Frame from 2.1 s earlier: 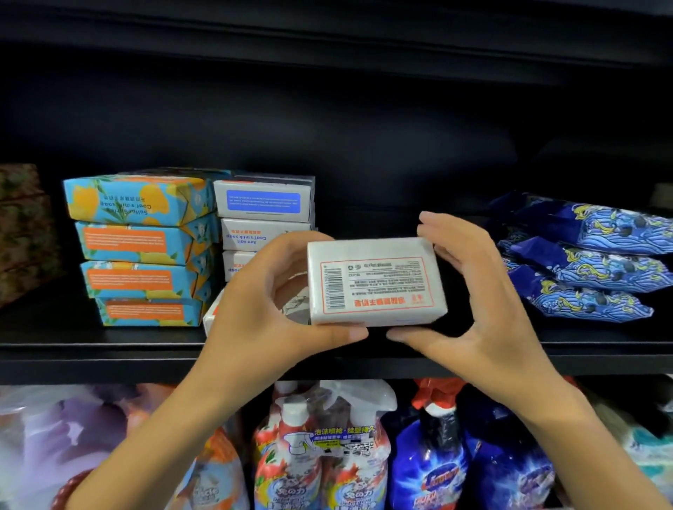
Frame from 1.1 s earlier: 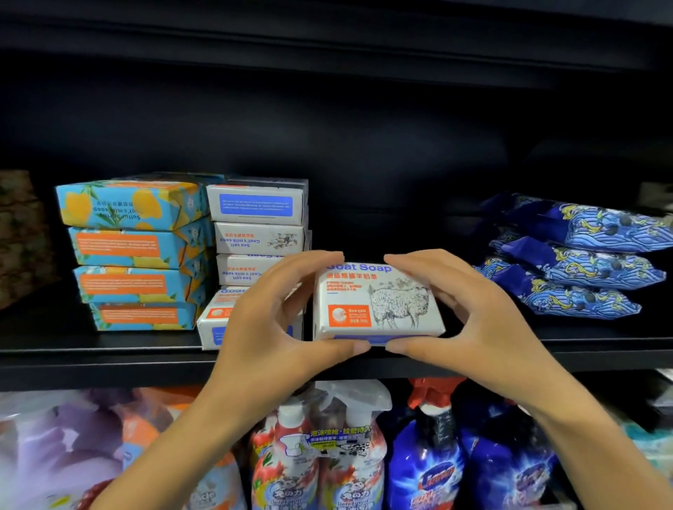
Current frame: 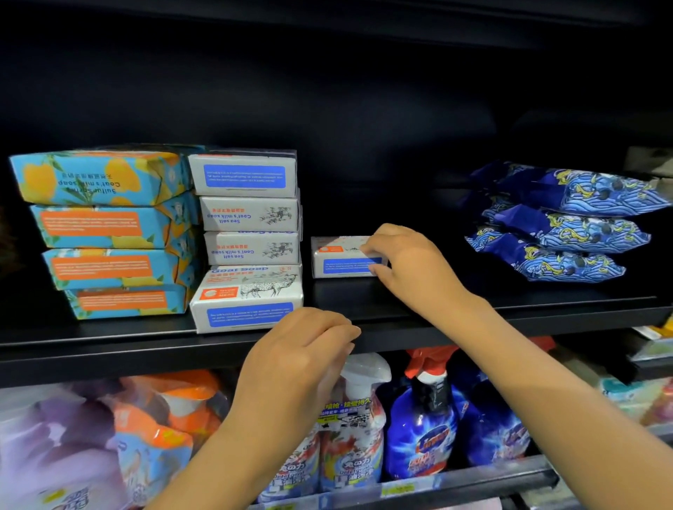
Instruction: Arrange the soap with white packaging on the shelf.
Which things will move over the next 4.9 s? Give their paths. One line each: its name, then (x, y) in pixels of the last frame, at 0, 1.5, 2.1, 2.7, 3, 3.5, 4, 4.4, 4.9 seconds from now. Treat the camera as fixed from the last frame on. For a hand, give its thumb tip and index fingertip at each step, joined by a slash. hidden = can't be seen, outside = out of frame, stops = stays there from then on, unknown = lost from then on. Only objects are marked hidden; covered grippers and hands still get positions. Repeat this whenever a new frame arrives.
white soap box: (248, 300) (318, 294) (400, 233) (346, 228) (348, 229) stops
white soap box: (244, 175) (244, 175) (262, 186) (258, 280) (281, 283) (381, 202) (362, 208) (356, 202) (354, 202)
left hand: (344, 348)/(347, 332) (251, 210)/(237, 177) (261, 210)/(255, 163) (254, 291)/(248, 251) (277, 293)/(267, 256) (382, 222)/(379, 184) (381, 211)/(377, 161) (363, 204)/(361, 173) (345, 254)/(333, 227)
right hand: (369, 259)/(365, 249) (307, 325)/(319, 267) (386, 259)/(402, 215) (340, 243)/(346, 209) (349, 239)/(357, 196) (408, 344)/(397, 299) (415, 341)/(399, 298) (415, 339)/(400, 298) (419, 308)/(405, 283)

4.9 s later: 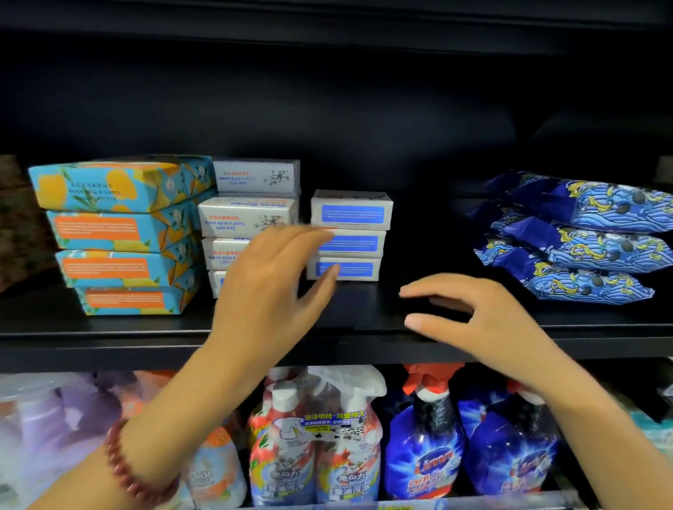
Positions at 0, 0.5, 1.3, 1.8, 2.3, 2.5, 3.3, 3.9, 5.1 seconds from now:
white soap box: (247, 216) (247, 216) (389, 224) (391, 174) (348, 181) stops
white soap box: (229, 253) (229, 253) (252, 248) (250, 261) (266, 277) (282, 277) (352, 288) (349, 278) (348, 281)
white soap box: (219, 283) (219, 283) (219, 283) (219, 283) (219, 283) (219, 283) (219, 283) (219, 283) (234, 279)
left hand: (331, 264)/(322, 237) (262, 344)/(254, 329) (271, 290)/(261, 230) (264, 277)/(248, 243) (279, 294)/(264, 256) (299, 290)/(284, 257) (361, 317)/(362, 281) (347, 288)/(354, 277) (231, 346)/(208, 331)
right hand: (404, 322)/(394, 295) (247, 244)/(247, 184) (397, 240)/(404, 209) (399, 192)/(408, 158) (355, 195)/(361, 173) (355, 197)/(363, 176) (402, 355)/(394, 307) (401, 353)/(395, 310) (235, 296)/(259, 255)

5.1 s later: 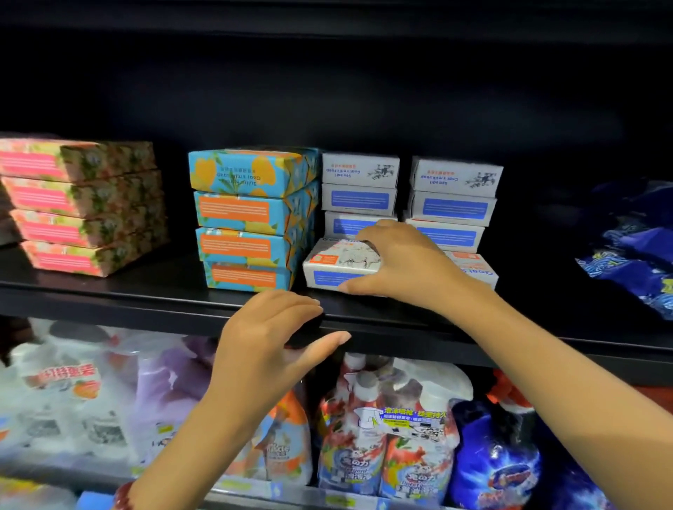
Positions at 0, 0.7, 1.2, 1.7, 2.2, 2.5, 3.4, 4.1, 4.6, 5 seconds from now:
white soap box: (347, 266) (549, 254) (540, 246) (454, 246) (456, 254) stops
white soap box: (361, 170) (361, 170) (364, 178) (378, 189) (423, 193) (460, 216) (469, 218) stops
left hand: (342, 329)/(315, 312) (396, 202)/(374, 138) (372, 196)/(376, 158) (396, 201)/(370, 167) (451, 208)/(425, 168) (475, 248)/(473, 202) (459, 238)/(451, 203) (349, 304)/(328, 303) (343, 307)/(328, 305) (341, 310)/(327, 310)
right hand: (338, 283)/(356, 246) (529, 282)/(532, 229) (519, 272)/(520, 222) (441, 268)/(441, 225) (492, 253)/(498, 223) (498, 330)/(487, 303) (513, 329)/(493, 304) (338, 207)/(345, 174) (341, 212)/(349, 191) (332, 200)/(351, 172)

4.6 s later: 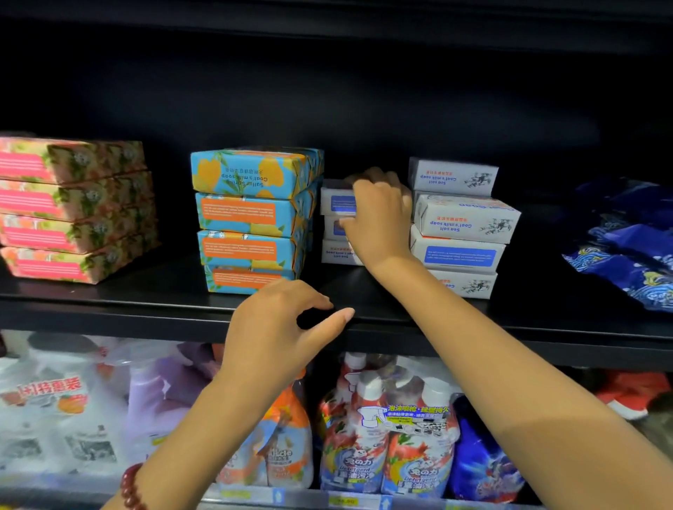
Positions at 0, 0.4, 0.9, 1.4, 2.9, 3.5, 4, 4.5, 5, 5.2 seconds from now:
white soap box: (357, 199) (360, 196) (477, 205) (594, 258) (466, 182) stops
white soap box: (340, 228) (340, 228) (340, 228) (361, 229) (440, 299) (481, 301) (477, 288) (492, 292) stops
white soap box: (343, 253) (343, 253) (343, 253) (343, 253) (343, 253) (343, 253) (343, 253) (364, 247) (363, 272) (363, 275)
left hand: (352, 308)/(335, 307) (350, 311)/(334, 312) (379, 266)/(369, 234) (369, 243)/(362, 207) (442, 314)/(412, 279) (462, 329)/(461, 292) (469, 302)/(463, 266) (383, 250)/(377, 225) (400, 292)/(373, 239) (396, 290)/(367, 250)
right hand: (341, 213)/(349, 192) (336, 201)/(353, 173) (485, 189)/(481, 182) (635, 240)/(608, 220) (507, 190)/(517, 161) (519, 360)/(514, 312) stops

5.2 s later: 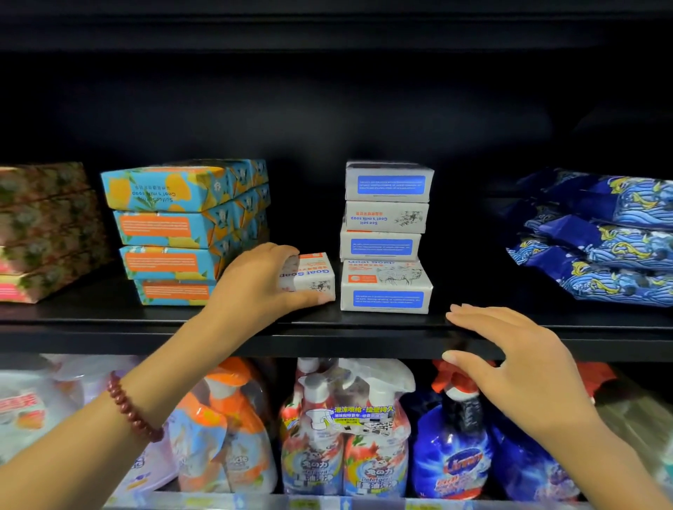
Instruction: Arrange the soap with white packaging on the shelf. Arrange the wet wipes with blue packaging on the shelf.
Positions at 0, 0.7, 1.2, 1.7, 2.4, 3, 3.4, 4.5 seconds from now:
white soap box: (299, 280) (394, 263) (387, 259) (367, 259) stops
blue panda wet wipes pack: (621, 202) (621, 202) (621, 202) (621, 202) (648, 208) (640, 226) (630, 234) (617, 223)
left hand: (327, 293)/(303, 255) (436, 283)/(401, 241) (404, 274)/(397, 249) (484, 300)/(475, 268) (599, 344)/(539, 327) (670, 218)/(609, 235) (622, 227)/(579, 214) (585, 270)/(558, 189)
right hand: (443, 356)/(441, 311) (440, 354)/(437, 310) (441, 354)/(439, 310) (575, 280)/(575, 252) (627, 242)/(648, 183) (670, 231)/(653, 201) outside/(662, 149) outside

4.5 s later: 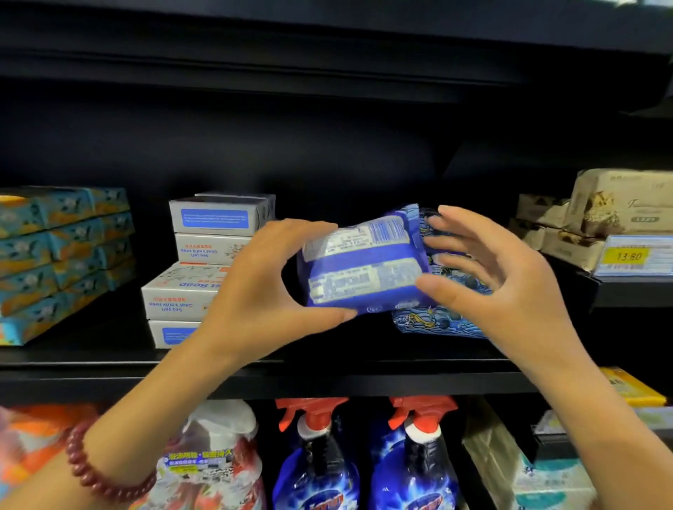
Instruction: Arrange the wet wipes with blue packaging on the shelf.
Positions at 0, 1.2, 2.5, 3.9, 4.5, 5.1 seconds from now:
blue panda wet wipes pack: (363, 263) (363, 313) (325, 298) hidden hidden hidden
blue panda wet wipes pack: (452, 271) (452, 271) (452, 271) (391, 279) (374, 286) (361, 297)
left hand: (355, 307)/(338, 229) (345, 346)/(330, 274) (312, 300)/(318, 282) (392, 268)/(373, 290) (354, 299)/(337, 259) (352, 342)/(335, 263)
right hand: (407, 291)/(430, 206) (393, 328)/(398, 298) (395, 394)/(403, 363) (441, 273)/(412, 254) (388, 309)/(406, 260) (388, 356)/(403, 233)

